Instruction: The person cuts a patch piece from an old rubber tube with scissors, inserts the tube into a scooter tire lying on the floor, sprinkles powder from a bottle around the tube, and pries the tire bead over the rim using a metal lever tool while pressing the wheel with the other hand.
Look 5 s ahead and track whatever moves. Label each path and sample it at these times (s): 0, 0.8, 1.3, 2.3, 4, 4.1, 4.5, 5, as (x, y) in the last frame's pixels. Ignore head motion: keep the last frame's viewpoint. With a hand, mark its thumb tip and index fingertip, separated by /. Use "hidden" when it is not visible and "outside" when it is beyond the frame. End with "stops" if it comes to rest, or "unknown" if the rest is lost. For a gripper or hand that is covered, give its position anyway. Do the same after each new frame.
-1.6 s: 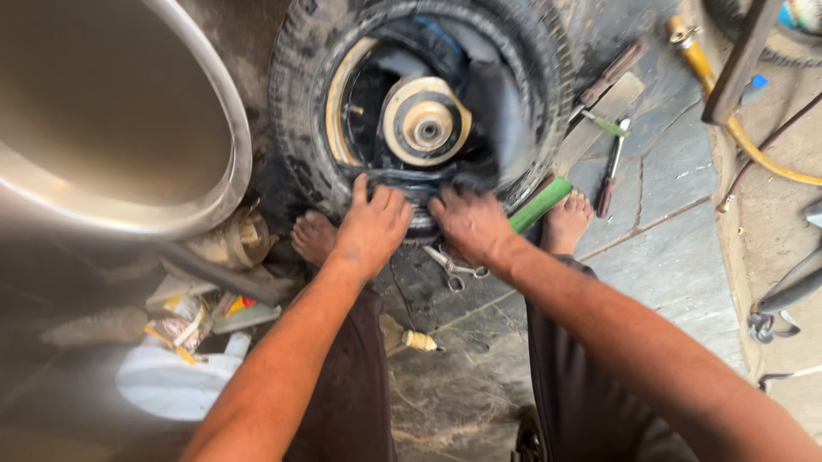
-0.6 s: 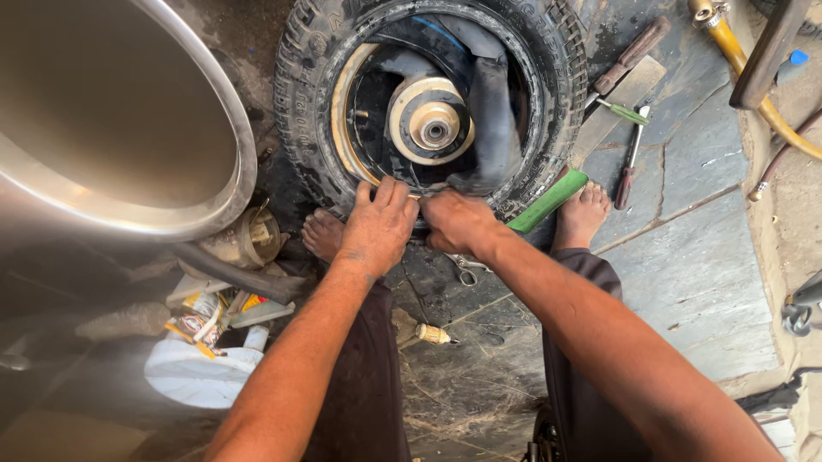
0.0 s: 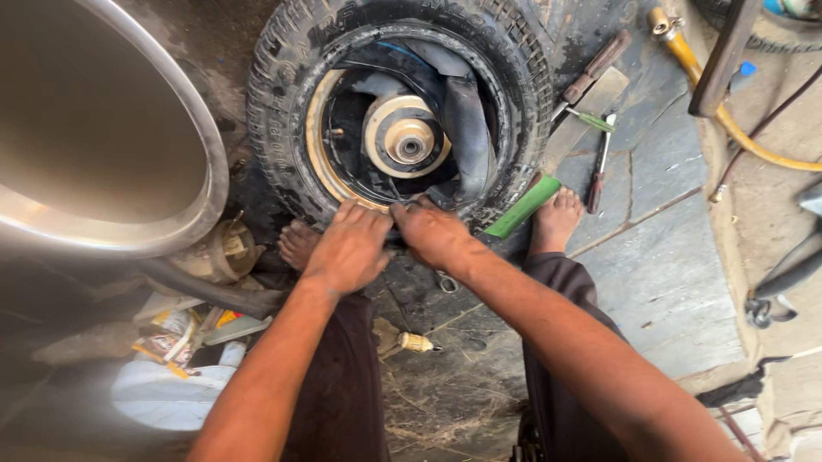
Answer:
scooter wheel with black tire: (403, 123) (407, 119) (412, 117) (427, 119) (410, 55) (403, 61) (401, 56) (408, 76)
black rubber inner tube: (467, 126) (463, 86) (476, 86) (481, 101) (442, 131) (442, 131) (465, 111) hidden
left hand: (385, 253)/(382, 217) (503, 233)/(466, 187) (497, 224)/(467, 199) (469, 238)/(459, 209) unknown
right hand: (412, 240)/(400, 212) (476, 150)/(456, 132) (527, 174)/(509, 154) (506, 209)/(503, 202) (551, 136)/(516, 155) (519, 148)/(547, 125) (447, 203)/(414, 145) (447, 221)/(444, 201)

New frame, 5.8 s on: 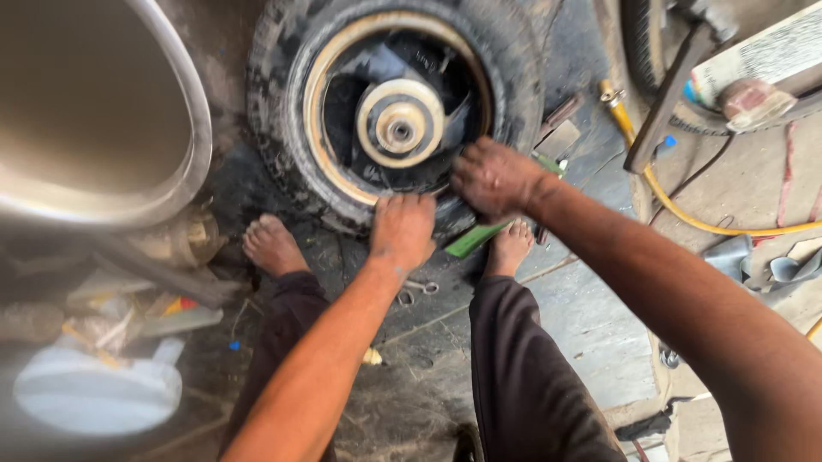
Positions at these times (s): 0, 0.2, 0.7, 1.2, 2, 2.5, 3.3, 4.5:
scooter wheel with black tire: (398, 110) (402, 116) (407, 121) (416, 130) (426, 153) (419, 151) (407, 156) (383, 63)
left hand: (425, 237)/(424, 208) (419, 232)/(421, 210) (422, 244)/(419, 220) (423, 233)/(425, 227) (419, 247)/(420, 243) (410, 265)/(407, 248) (275, 234)/(287, 225) outside
right hand: (489, 212)/(475, 182) (475, 217)/(468, 199) (474, 232)/(472, 206) (467, 238)/(459, 210) (463, 252)/(456, 246) (447, 231)/(440, 223) (385, 285)/(402, 259) (482, 84)/(413, 57)

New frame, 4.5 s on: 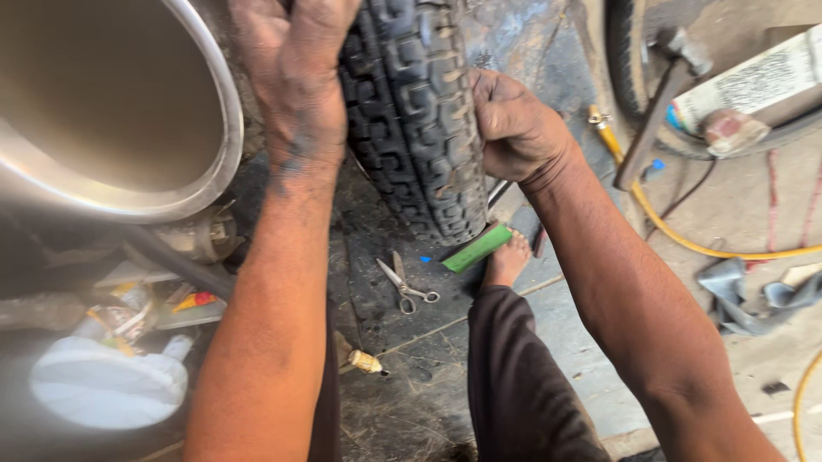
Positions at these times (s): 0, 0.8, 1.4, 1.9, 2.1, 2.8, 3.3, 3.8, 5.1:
scooter wheel with black tire: (411, 103) (363, 146) (421, 124) (423, 132) (420, 125) (437, 114) (439, 110) (412, 117) (412, 117)
left hand: outside (253, 234)/(254, 225) (351, 164)/(274, 153) (348, 122)/(286, 89) (349, 122)/(278, 80) (365, 108)/(294, 66) (360, 96)/(301, 80) (333, 114)/(274, 95) (305, 287)/(271, 268)
right hand: (494, 123)/(437, 98) (358, 287)/(368, 249) (399, 216)/(412, 182) (494, 126)/(559, 85) (497, 122)/(560, 82) (522, 126)/(573, 85) (513, 117)/(575, 77) (495, 121)/(560, 82) (495, 328)/(504, 316)

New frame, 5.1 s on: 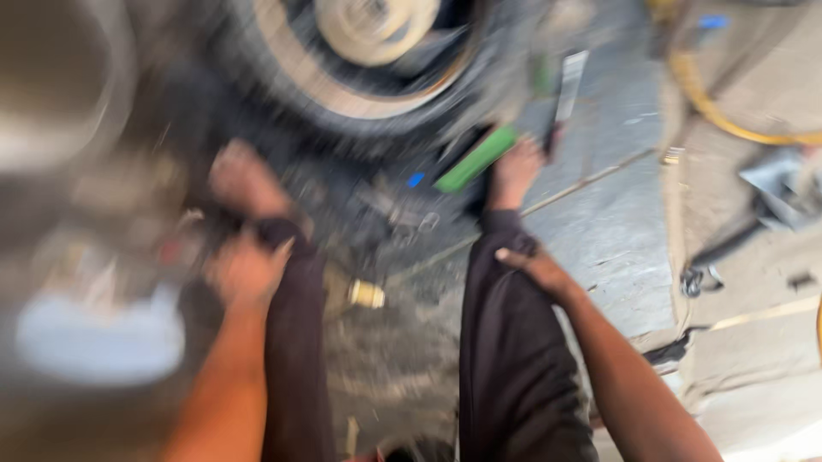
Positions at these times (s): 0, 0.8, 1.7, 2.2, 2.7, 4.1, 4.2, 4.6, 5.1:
small yellowish nozzle bottle: (366, 294) (358, 293) outside outside outside (294, 228) (295, 228) (298, 226) (306, 225)
left hand: (291, 227)/(250, 210) (350, 345)/(325, 264) (407, 295)/(377, 243) (394, 288)/(362, 236) (394, 280)/(361, 231) (297, 234)/(292, 213) (296, 234)/(292, 212) (298, 232)/(294, 209) (311, 233)/(304, 208)
right hand: (502, 252)/(513, 238) (347, 217)/(370, 199) outside outside outside outside outside (482, 5)/outside (371, 163)/(381, 134)

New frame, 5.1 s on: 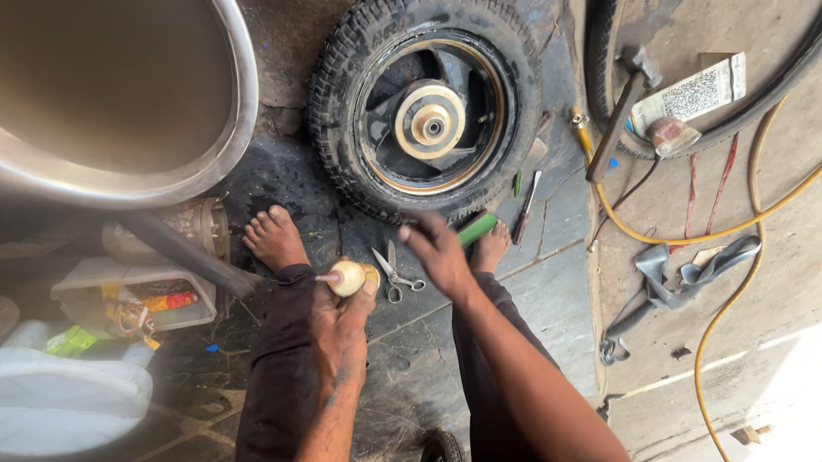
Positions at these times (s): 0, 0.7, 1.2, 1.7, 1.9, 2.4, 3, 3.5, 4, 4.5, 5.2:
scooter wheel with black tire: (428, 110) (428, 110) (428, 110) (428, 110) (428, 110) (428, 110) (428, 110) (428, 110) (428, 110) (428, 110) (402, 110)
small yellowish nozzle bottle: (351, 277) (373, 215) (415, 215) (481, 224) (376, 283) (331, 283) (344, 284) (345, 286) (350, 284) (453, 333) (462, 306)
left hand: (366, 282)/(352, 263) (365, 283)/(334, 254) (371, 285)/(366, 265) (410, 303)/(389, 274) (393, 294)/(363, 264) (348, 281)/(328, 261) (361, 285)/(341, 260) (363, 289)/(344, 262) (367, 290)/(349, 264) (461, 362)/(445, 305) (435, 206)/(389, 175)
right hand: (404, 232)/(405, 211) (371, 243)/(374, 204) (411, 233)/(426, 225) (474, 239)/(482, 218) (389, 313)/(378, 267) (391, 250)/(392, 206) (462, 208)/(487, 168) (484, 171)/(504, 134) (445, 212)/(473, 178) (436, 342)/(452, 311) (446, 321)/(464, 288)

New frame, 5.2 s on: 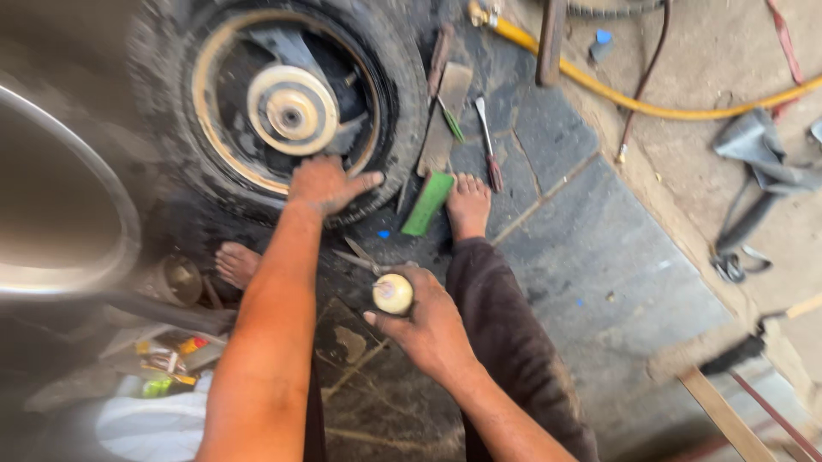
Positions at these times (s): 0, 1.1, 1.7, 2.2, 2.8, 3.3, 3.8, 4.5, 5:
scooter wheel with black tire: (285, 100) (240, 34) (297, 87) (298, 91) (298, 94) (297, 100) (301, 97) (299, 93) hidden
small yellowish nozzle bottle: (393, 294) (417, 250) (408, 251) outside outside (421, 146) (341, 193) (225, 191) (393, 218)
left hand: (380, 182)/(332, 165) (19, 121)/(105, 91) (193, 170)/(231, 177) (228, 91)/(121, 73) (239, 101)/(134, 82) (233, 111)/(127, 90) (239, 106)/(138, 87) (165, 63)/(173, 72) unknown
right hand: (372, 317)/(395, 272) (390, 271)/(419, 232) (385, 277)/(408, 227) (306, 40)/outside (342, 6)/outside (405, 158)/(441, 152) (315, 212)/(341, 196) (202, 193)/(236, 210) (374, 219)/(395, 228)

